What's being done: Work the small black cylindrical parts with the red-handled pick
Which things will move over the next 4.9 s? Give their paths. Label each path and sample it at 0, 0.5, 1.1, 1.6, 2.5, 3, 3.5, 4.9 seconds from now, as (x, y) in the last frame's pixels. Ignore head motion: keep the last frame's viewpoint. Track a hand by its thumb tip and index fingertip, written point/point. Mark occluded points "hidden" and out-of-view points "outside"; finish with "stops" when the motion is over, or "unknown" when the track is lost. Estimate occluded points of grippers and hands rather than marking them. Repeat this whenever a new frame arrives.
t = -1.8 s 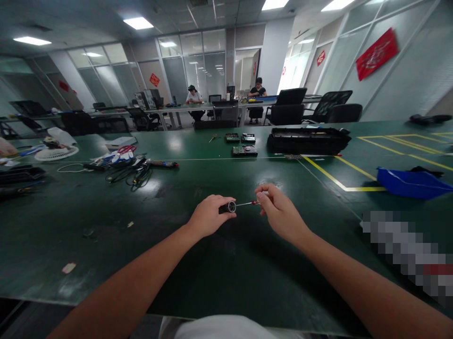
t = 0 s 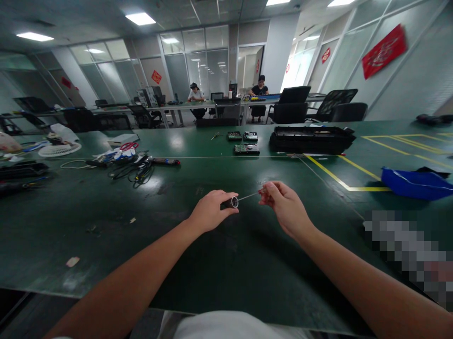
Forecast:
right hand: (265, 182)/(261, 188) (258, 186)/(269, 204) (263, 182)/(267, 201) (258, 187)/(268, 205) (259, 193)/(251, 186) (259, 193)/(254, 184) (258, 190)/(258, 191) (263, 186)/(262, 192)

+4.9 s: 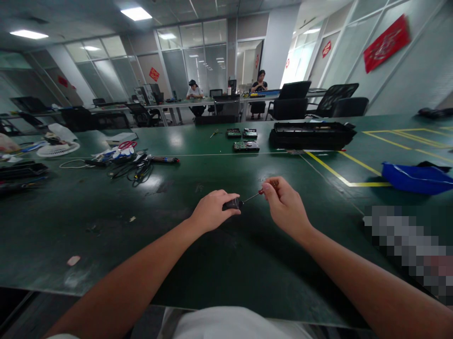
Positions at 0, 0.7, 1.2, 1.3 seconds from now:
black cylindrical part with silver rim: (233, 204) (217, 192) (227, 208) (227, 208)
left hand: (239, 211)/(239, 196) (229, 191)/(227, 190) (234, 214)/(233, 209) (234, 213)/(232, 210)

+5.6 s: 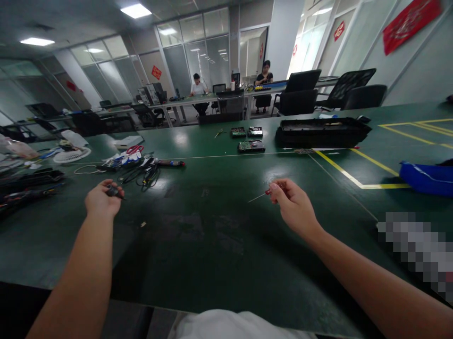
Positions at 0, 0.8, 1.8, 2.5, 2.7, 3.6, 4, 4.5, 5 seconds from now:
red-handled pick: (267, 192) (268, 188) (270, 190) (264, 197) (265, 196) (263, 202) stops
black cylindrical part with silver rim: hidden (195, 177) (237, 195) (240, 205) (240, 203) (236, 204) stops
right hand: (271, 184)/(269, 190) (273, 182)/(268, 183) (279, 188)/(274, 184) (268, 190)/(266, 193) (269, 188)/(269, 192) (266, 194)/(260, 191) (265, 194)/(258, 193) (264, 196)/(257, 188) (264, 196)/(263, 193)

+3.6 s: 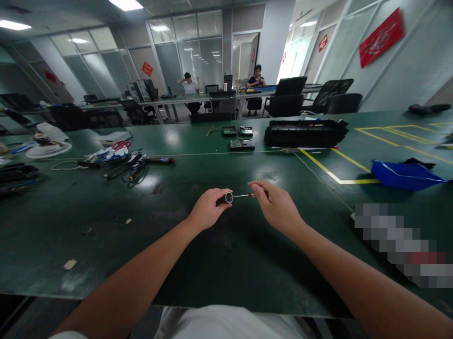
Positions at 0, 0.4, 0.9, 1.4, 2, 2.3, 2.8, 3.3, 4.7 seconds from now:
black cylindrical part with silver rim: (226, 199) (225, 198) (225, 200) (225, 200) (224, 198) (225, 199) (225, 200) (215, 188) (225, 207)
left hand: (230, 205)/(234, 193) (228, 204)/(233, 193) (230, 205)/(233, 194) (229, 205)/(233, 194) (226, 202)/(231, 192) (227, 204)/(232, 194) (227, 205)/(232, 194) (219, 190)/(220, 183) (231, 208)/(232, 207)
right hand: (253, 187)/(248, 185) (253, 187)/(246, 187) (251, 189)/(245, 182) (252, 190)/(251, 186) (261, 179)/(259, 185) (257, 182)/(255, 188) (256, 184)/(254, 190) (250, 187)/(249, 191) (243, 200)/(238, 194)

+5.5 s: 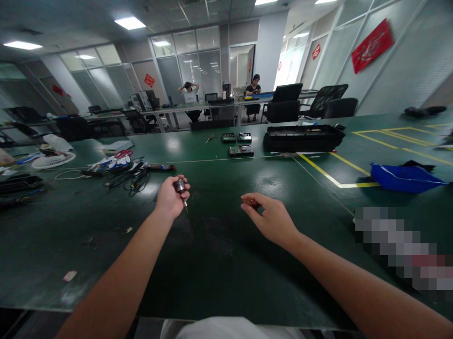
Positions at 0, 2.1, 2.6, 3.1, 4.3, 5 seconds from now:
red-handled pick: (251, 202) (251, 202) (251, 202) (251, 202) (249, 206) (242, 206)
black cylindrical part with silver rim: (180, 186) hidden hidden hidden (220, 210) (219, 206)
right hand: (244, 205)/(239, 199) (243, 205)/(238, 198) (242, 205)/(238, 200) (241, 206)/(237, 199) (250, 200)/(248, 198) (244, 201)/(254, 216)

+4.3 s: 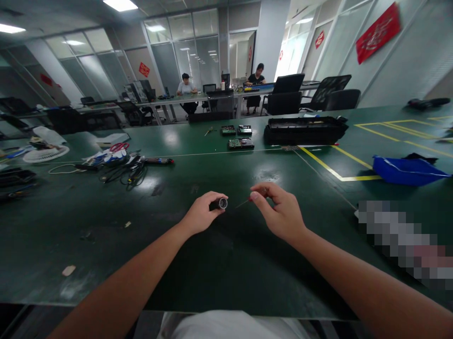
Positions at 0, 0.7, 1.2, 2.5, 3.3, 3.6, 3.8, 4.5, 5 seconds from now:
right hand: (252, 194)/(250, 192) (245, 195)/(255, 210) (245, 199)/(246, 197) (246, 196)/(240, 194) (244, 203)/(239, 192) (244, 199)/(239, 196) (243, 204)/(238, 194) (243, 200)/(239, 193) (245, 198)/(244, 197)

